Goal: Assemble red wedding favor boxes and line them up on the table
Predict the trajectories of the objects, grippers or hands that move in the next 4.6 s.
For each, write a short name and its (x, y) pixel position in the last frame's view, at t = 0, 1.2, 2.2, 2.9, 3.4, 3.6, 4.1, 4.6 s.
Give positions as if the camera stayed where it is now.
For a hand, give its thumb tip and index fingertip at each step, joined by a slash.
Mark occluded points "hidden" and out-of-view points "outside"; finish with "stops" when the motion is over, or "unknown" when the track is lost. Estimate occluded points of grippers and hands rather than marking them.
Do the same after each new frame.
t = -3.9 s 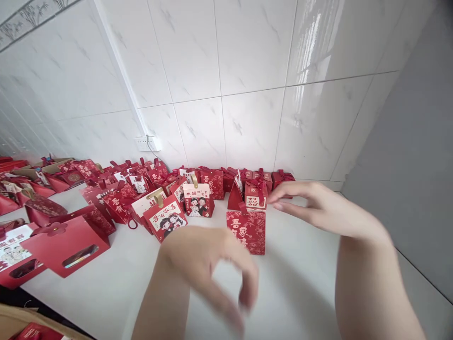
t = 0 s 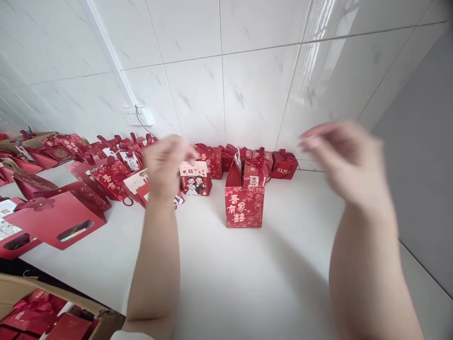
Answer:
red floral favor box with gold characters: (244, 206) (245, 209) (244, 210) (249, 212) (257, 202) (256, 201) (250, 206) (248, 208)

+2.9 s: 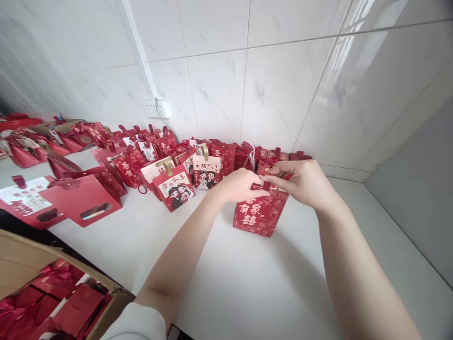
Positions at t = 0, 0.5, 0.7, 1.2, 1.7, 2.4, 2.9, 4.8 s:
red floral favor box with gold characters: (260, 211) (270, 201) (269, 200) (262, 205) (260, 206) (262, 201) stops
left hand: (272, 192)/(255, 195) (263, 173)/(261, 174) (280, 194)/(269, 190) (253, 179)/(259, 182) (241, 183)/(250, 183) (255, 180)/(260, 182) (252, 178)/(263, 184) (242, 172)/(246, 174)
right hand: (268, 175)/(272, 180) (280, 157)/(278, 164) (286, 162)/(283, 159) (276, 171)/(270, 170) (274, 188)/(289, 194) (275, 181)/(272, 186) (279, 181)/(271, 175) (295, 292)/(292, 283)

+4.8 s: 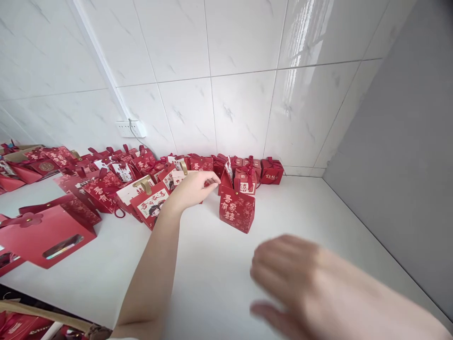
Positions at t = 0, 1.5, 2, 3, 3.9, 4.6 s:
red floral favor box with gold characters: (237, 209) (237, 194) (238, 198) (238, 200) (237, 204) (232, 200)
left hand: (217, 184)/(221, 185) (224, 193)/(228, 194) (231, 211)/(233, 204) (223, 214)/(222, 212) (228, 216)/(220, 219) (229, 222)/(225, 230)
right hand: (260, 280)/(259, 274) (248, 198)/(245, 198) (248, 201)/(243, 199) (244, 216)/(240, 209) (237, 218)/(246, 220) (242, 216)/(244, 217)

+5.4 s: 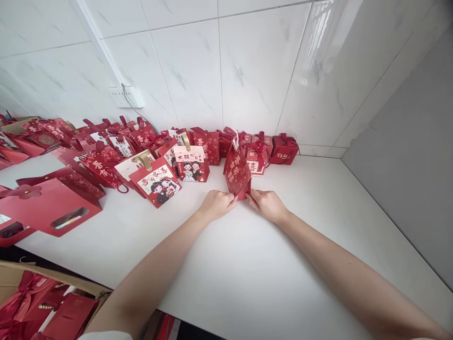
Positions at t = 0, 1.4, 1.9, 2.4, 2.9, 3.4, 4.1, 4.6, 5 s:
red floral favor box with gold characters: (238, 175) (236, 177) (235, 177) (237, 178) (236, 178) (235, 177) (243, 177) (234, 182) (228, 181)
left hand: (234, 198)/(230, 205) (234, 202)/(230, 205) (234, 202)/(230, 206) (234, 190)/(230, 192) (233, 196)/(229, 199) (231, 201)/(229, 203) (231, 190)/(230, 191) (221, 186)/(219, 187) (216, 180)/(214, 182)
right hand: (248, 196)/(251, 200) (248, 195)/(251, 199) (249, 200)/(253, 202) (243, 188)/(245, 189) (245, 194)/(248, 196) (247, 197)/(250, 201) (257, 182)/(258, 178) (245, 199)/(245, 202) (241, 204)/(242, 202)

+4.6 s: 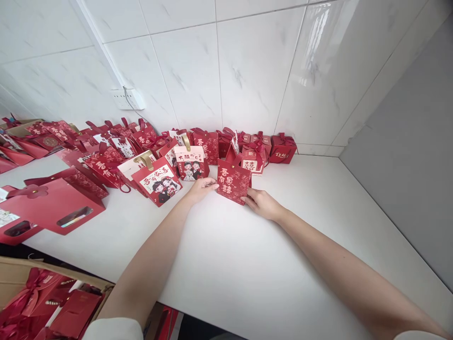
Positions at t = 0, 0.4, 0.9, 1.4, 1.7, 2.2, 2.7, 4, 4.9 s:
left hand: (220, 185)/(219, 186) (216, 179)/(214, 181) (231, 196)/(227, 200) (234, 199)/(230, 204) (228, 199)/(226, 202) (231, 198)/(228, 201) (235, 196)/(229, 202) (234, 192)/(227, 196) (228, 185)/(221, 176)
right hand: (244, 198)/(244, 200) (240, 202)/(241, 200) (245, 193)/(248, 197) (247, 194)/(250, 196) (247, 197)/(250, 201) (245, 197)/(249, 201) (246, 194)/(251, 199) (244, 193)/(250, 197) (253, 180)/(247, 182)

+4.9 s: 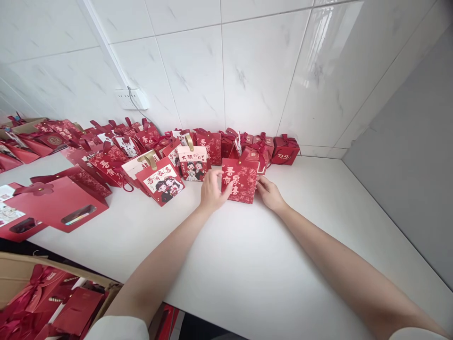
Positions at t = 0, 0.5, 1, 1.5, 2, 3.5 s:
red floral favor box with gold characters: (239, 180) (238, 177) (246, 189) (241, 179) (237, 178) (229, 184)
left hand: (231, 185)/(224, 176) (226, 180)/(230, 177) (236, 195)/(238, 184) (229, 179)/(229, 178) (225, 180)/(232, 176) unknown
right hand: (256, 181)/(250, 183) (248, 186)/(245, 177) (256, 181)/(255, 170) (257, 181)/(263, 166) (254, 183)/(252, 190) (246, 189)/(246, 182)

